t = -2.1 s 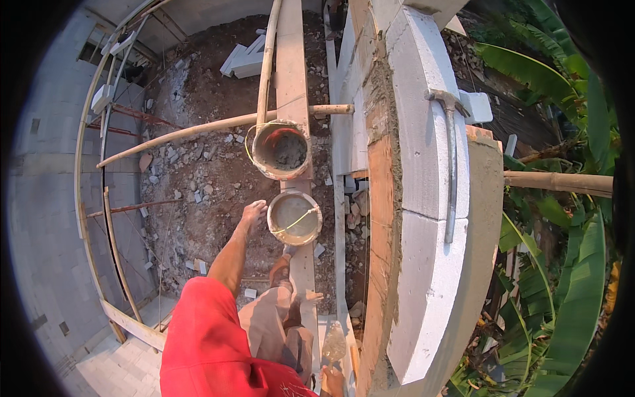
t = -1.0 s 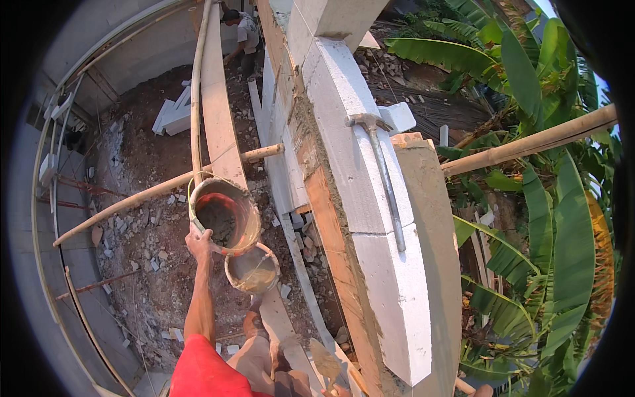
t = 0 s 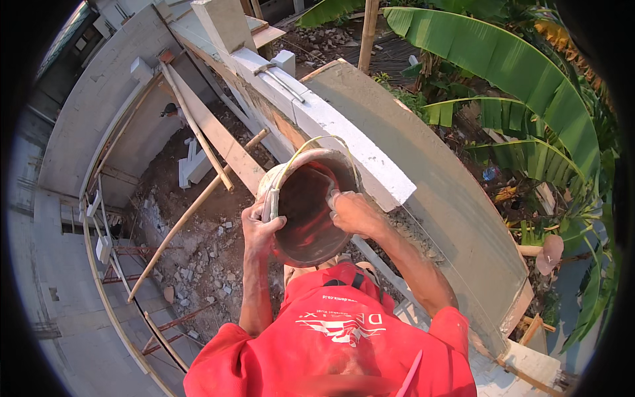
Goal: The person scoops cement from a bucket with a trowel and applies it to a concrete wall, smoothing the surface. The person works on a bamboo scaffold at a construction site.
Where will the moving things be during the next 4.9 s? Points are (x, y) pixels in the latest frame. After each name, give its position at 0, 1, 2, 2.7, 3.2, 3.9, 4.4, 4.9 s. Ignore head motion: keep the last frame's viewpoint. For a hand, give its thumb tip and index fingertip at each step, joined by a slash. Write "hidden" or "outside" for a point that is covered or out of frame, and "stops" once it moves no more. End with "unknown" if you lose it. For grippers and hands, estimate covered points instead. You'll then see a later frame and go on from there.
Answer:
red cement bucket with yellow handle: (310, 206) (337, 220) (345, 224) (352, 221) (347, 223) (351, 228) (333, 225) (302, 228)
trowel with wooden handle: (330, 191) (354, 212) (361, 216) (367, 214) (354, 219) (378, 230) (379, 234) (406, 267)
left hand: (281, 222)/(281, 207) (297, 227)/(294, 213) (313, 227)/(297, 228) (319, 225)/(301, 229) (315, 225)/(298, 230) (329, 232)/(325, 222) (322, 233)/(316, 226) (290, 231)/(285, 235)
right hand: (337, 216)/(341, 210) (361, 245)/(363, 238) (369, 248)/(367, 241) (370, 247)/(370, 240) (362, 248)/(363, 240) (379, 260)/(386, 249) (390, 271)/(402, 255) (395, 293)/(406, 288)

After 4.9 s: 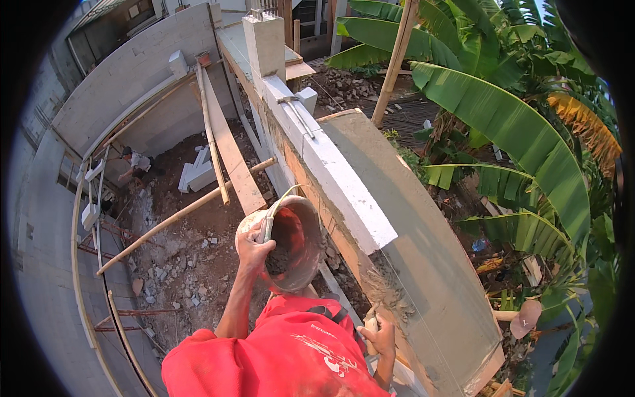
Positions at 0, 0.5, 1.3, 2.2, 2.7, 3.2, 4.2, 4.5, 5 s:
red cement bucket with yellow handle: (283, 244) (289, 232) (359, 252) (413, 334) (407, 313) (423, 321) (357, 294) (342, 296) (335, 296)
trowel with wooden handle: (373, 306) (365, 290) (417, 347) stops
left hand: (272, 244)/(266, 247) (264, 221)/(267, 201) (336, 232)/(349, 216) (408, 309)/(411, 303) (410, 286)/(424, 283) (422, 295)/(437, 286) (340, 295)/(336, 275) (318, 296)/(315, 279) (333, 286)/(330, 272)
right hand: (357, 328)/(370, 326) (342, 321)/(352, 318) (403, 281)/(423, 275) (429, 395)/(431, 396) (291, 343)/(287, 342) (310, 364)/(306, 366) outside (371, 376)/(370, 375) (370, 385)/(380, 380)

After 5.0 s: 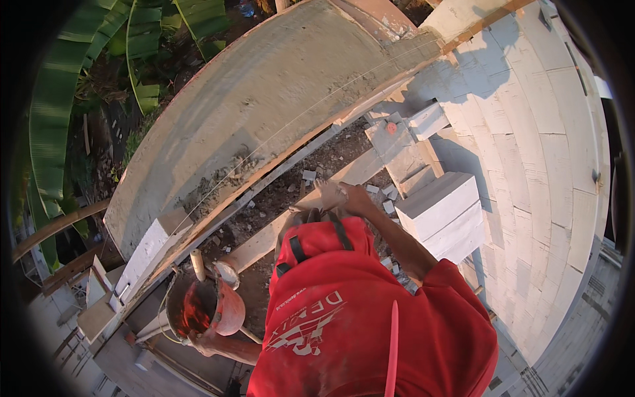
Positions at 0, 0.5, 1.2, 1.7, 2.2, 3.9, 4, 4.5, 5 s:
red cement bucket with yellow handle: (201, 304) (212, 309) (228, 288) (240, 270) (247, 276) (236, 288) (230, 293) (237, 312) (244, 309)
trowel with wooden handle: (199, 270) (199, 270) (199, 270) (199, 270) (199, 270) (242, 275) (238, 272) (237, 294) (261, 290)
left hand: (187, 321)/(182, 317) (192, 314)/(187, 310) (197, 288)/(193, 285) (205, 261)/(202, 260) (242, 286)/(242, 287) (247, 299)/(233, 304) (242, 301)/(227, 307) (243, 319)/(234, 314) (257, 321)/(257, 323)
right hand: (339, 203)/(338, 186) (356, 226)/(366, 208) (475, 208)/(451, 167) (517, 253)/(493, 209) (489, 137)/(473, 125) (252, 248)/(241, 237) (250, 249)/(238, 244) (255, 252)/(238, 243) (277, 247)/(268, 238)

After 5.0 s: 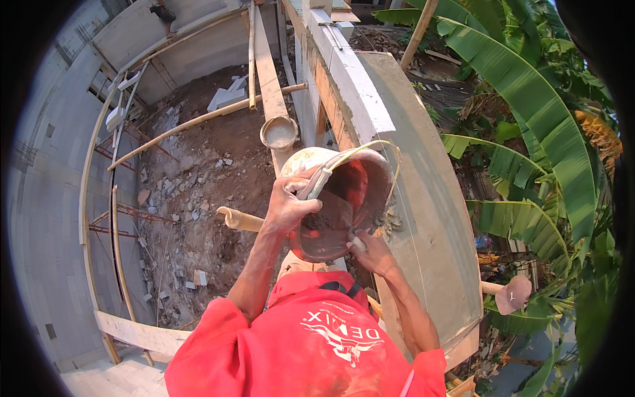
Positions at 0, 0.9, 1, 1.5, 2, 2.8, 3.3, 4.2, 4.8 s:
red cement bucket with yellow handle: (337, 202) (344, 218) (345, 219) (339, 223) (290, 213) (287, 210) (336, 218) (280, 218) (279, 215)
trowel with wooden handle: (342, 226) (361, 240) (353, 245) (336, 263) (387, 257) (355, 226) (334, 238) (401, 279) (400, 272)
left hand: (317, 207)/(310, 202) (323, 220)/(312, 216) (324, 220)/(313, 217) (320, 219)/(313, 219) (260, 214)/(257, 195) (257, 219)/(255, 214) (306, 232)/(301, 219) (248, 215)/(249, 196) (243, 216)/(242, 208)
right hand: (349, 244)/(356, 236) (369, 256)/(377, 246) (361, 260)/(368, 251) (335, 270)/(330, 273) (380, 276)/(376, 274) (351, 266)/(357, 254) (326, 255)/(327, 244) (384, 287)/(391, 282) (388, 280)/(397, 276)

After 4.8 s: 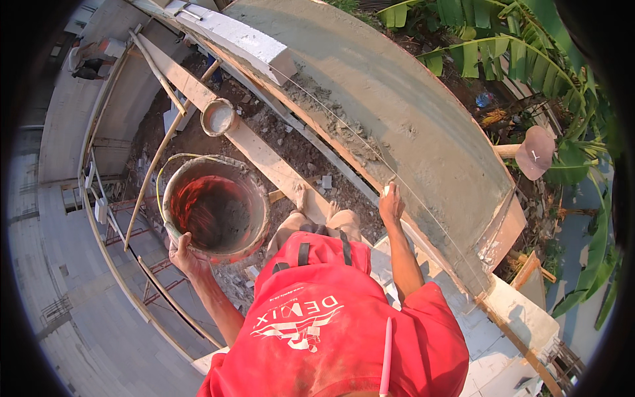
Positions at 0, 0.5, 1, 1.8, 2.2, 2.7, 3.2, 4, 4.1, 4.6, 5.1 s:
red cement bucket with yellow handle: (215, 209) (219, 208) (215, 206) (231, 203) (219, 196) (232, 185) (237, 199) (232, 174) (229, 181) (227, 184) (239, 176)
trowel with wooden handle: (386, 183) (361, 198) (264, 209) (367, 206) (390, 204) (278, 178) (277, 210) (307, 203) (346, 210) (405, 218) (270, 160)
left hand: (187, 234)/(181, 228) (198, 229)/(188, 216) (205, 256)/(190, 258) (197, 219)/(187, 201) (185, 217)/(177, 203) (205, 210)/(200, 206) (218, 256)/(202, 252) (187, 204)/(180, 184) (188, 203)/(181, 186) (183, 202)/(178, 188) (208, 205)/(200, 215)
right hand: (383, 194)/(391, 185) (360, 215)/(364, 202) (266, 223)/(275, 213) (374, 235)/(378, 222) (384, 210)/(393, 203) (306, 216)/(305, 198) (278, 227)/(284, 218) (341, 242)/(333, 231) (363, 245)/(354, 235) (397, 227)/(407, 218) (297, 201)/(293, 180)

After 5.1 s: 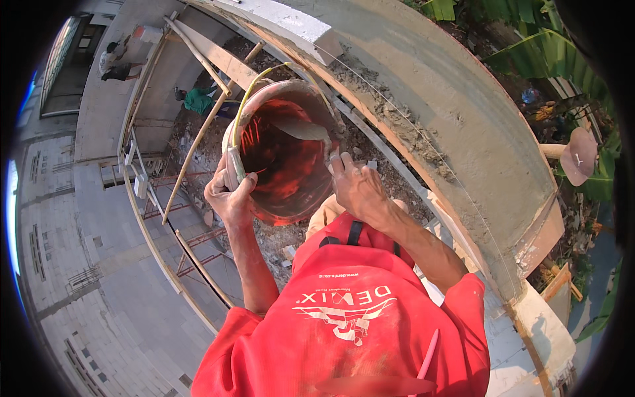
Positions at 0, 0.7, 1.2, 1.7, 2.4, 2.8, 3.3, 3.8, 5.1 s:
red cement bucket with yellow handle: (284, 151) (284, 140) (276, 146) (276, 153) (274, 151) (266, 150) (263, 162) (247, 159) (236, 196)
trowel with wooden handle: (316, 137) (309, 154) (290, 130) (291, 163) (268, 157) (302, 151) (300, 166) (270, 195) (397, 157)
left hand: (250, 178)/(241, 187) (246, 186)/(233, 198) (236, 192)/(223, 206) (235, 195)/(221, 206) (234, 192)/(225, 203) (234, 191)/(224, 203) (243, 212)/(226, 212) (210, 253)/(192, 249) (204, 224)/(199, 215)
right hand: (342, 180)/(339, 158) (335, 189)/(328, 172) (328, 185)/(321, 167) (324, 188)/(311, 168) (319, 183)/(303, 160) (331, 177)/(323, 153) (314, 195)/(320, 190) (281, 204)/(276, 211) (392, 168)/(400, 160)

